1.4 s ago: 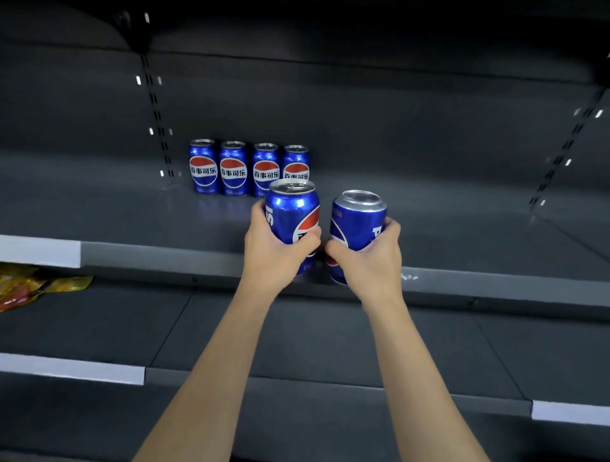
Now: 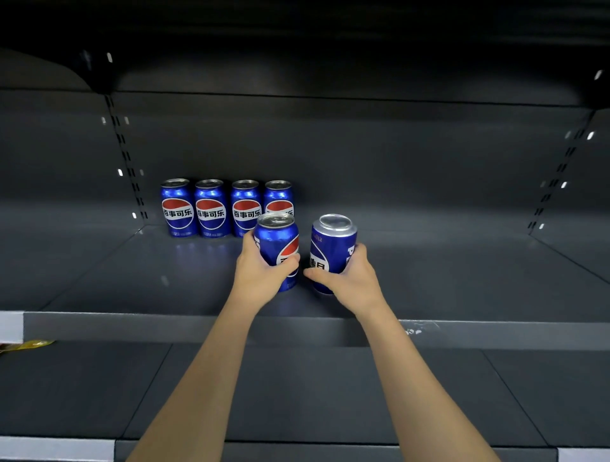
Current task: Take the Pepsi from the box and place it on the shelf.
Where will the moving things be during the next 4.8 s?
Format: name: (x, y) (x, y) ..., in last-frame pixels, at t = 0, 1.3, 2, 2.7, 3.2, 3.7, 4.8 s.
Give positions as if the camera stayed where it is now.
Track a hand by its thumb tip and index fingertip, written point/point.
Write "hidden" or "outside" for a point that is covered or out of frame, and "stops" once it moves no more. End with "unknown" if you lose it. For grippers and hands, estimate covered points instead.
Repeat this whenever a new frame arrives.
blue Pepsi can: (332, 252) (342, 234) (373, 214) (375, 222) (332, 206) (312, 207) (312, 209)
left hand: (298, 257)/(271, 228) (346, 247)/(329, 196) (391, 239)/(357, 229) (346, 239)/(323, 206) (314, 240)/(242, 203) (315, 248)/(252, 217) (302, 265)/(268, 246)
right hand: (305, 271)/(337, 244) (355, 254)/(345, 210) (387, 223)/(370, 217) (353, 229)/(374, 207) (313, 213)/(339, 191) (292, 213)/(319, 198) (314, 213)/(336, 195)

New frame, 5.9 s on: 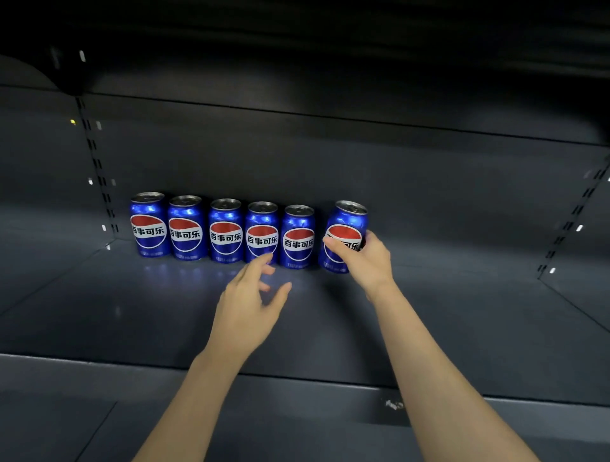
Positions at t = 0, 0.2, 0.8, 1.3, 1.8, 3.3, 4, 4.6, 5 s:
blue Pepsi can: (345, 236) (339, 239) (334, 241) stops
left hand: (288, 285)/(274, 252) (285, 284)/(272, 257) (283, 285)/(270, 260) (295, 276)/(282, 253) (243, 346)/(227, 317) outside outside outside outside
right hand: (326, 239)/(343, 230) (322, 244)/(339, 233) (315, 249)/(342, 237) (319, 240)/(360, 227) (248, 309)/(298, 275) outside outside outside outside

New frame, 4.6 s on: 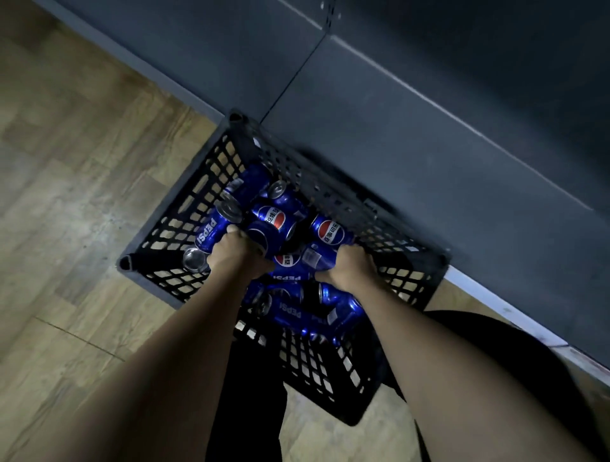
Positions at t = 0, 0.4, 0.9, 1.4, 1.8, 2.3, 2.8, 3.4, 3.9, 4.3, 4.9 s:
blue Pepsi can: (258, 239) (261, 156) hidden hidden hidden hidden hidden hidden hidden hidden hidden
blue Pepsi can: (322, 257) (388, 216) hidden hidden hidden hidden hidden hidden hidden hidden hidden
left hand: (274, 265)/(235, 234) (311, 221)/(201, 149) unknown
right hand: (314, 275)/(340, 270) (352, 250)/(401, 243) unknown

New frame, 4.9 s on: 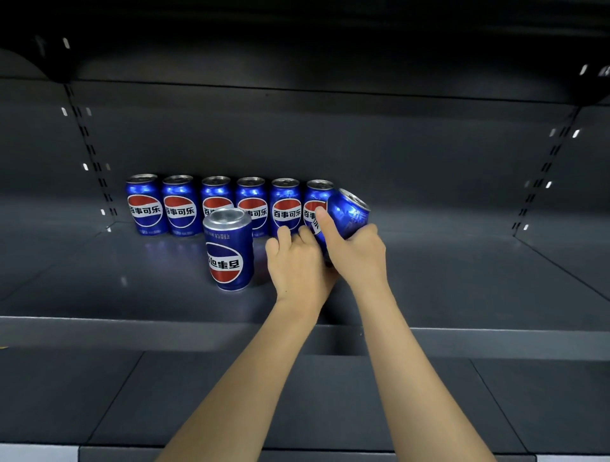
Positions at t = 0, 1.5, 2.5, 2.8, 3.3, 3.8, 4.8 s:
blue Pepsi can: (229, 250) (244, 237) (311, 236) (320, 236) (327, 234) (371, 254) (358, 225)
blue Pepsi can: (342, 221) (356, 209) (354, 212) (357, 211) (355, 205) stops
left hand: (325, 252)/(311, 260) (268, 224)/(215, 195) (335, 224)/(286, 185) (343, 223)/(295, 184) (349, 219)/(302, 184) (390, 275)/(387, 219) (329, 201)/(354, 251)
right hand: (320, 209)/(346, 233) (345, 207)/(355, 196) (332, 226)/(364, 211) (344, 228)/(364, 213) (355, 220)/(384, 205) (352, 209)/(335, 233) (362, 185)/(354, 195)

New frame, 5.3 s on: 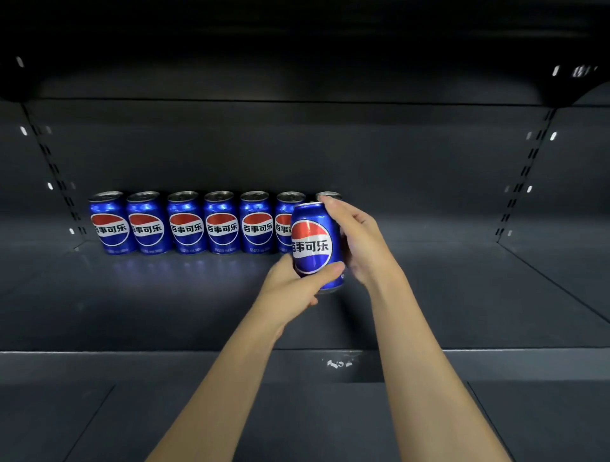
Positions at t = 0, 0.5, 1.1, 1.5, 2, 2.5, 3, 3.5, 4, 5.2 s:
blue Pepsi can: (316, 245) (339, 234) (379, 214) (365, 222) stops
left hand: (340, 263)/(326, 260) (358, 263)/(319, 237) (355, 263)/(329, 239) (348, 261)/(324, 241) (343, 263)/(320, 243) (255, 301)/(245, 289) outside outside outside outside
right hand: (321, 203)/(312, 206) (314, 242)/(336, 219) (358, 219)/(380, 203) (348, 228)/(362, 210) (341, 224)/(381, 205) (261, 272)/(291, 239) outside outside outside outside

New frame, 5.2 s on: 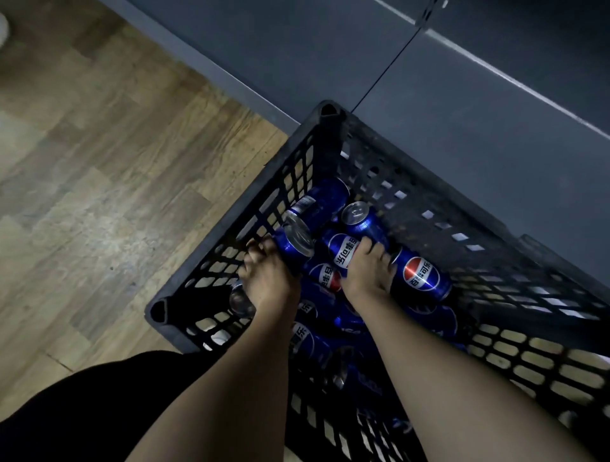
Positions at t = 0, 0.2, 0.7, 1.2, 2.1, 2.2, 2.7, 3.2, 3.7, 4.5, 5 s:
blue Pepsi can: (289, 246) (295, 247) (343, 217) hidden hidden hidden hidden hidden hidden hidden hidden
blue Pepsi can: (345, 251) (350, 253) (438, 271) hidden hidden hidden hidden hidden hidden hidden hidden
left hand: (296, 268)/(267, 240) (296, 270)/(271, 239) (380, 273)/(302, 200) unknown
right hand: (344, 275)/(363, 239) (340, 274)/(366, 242) (428, 315)/(454, 231) unknown

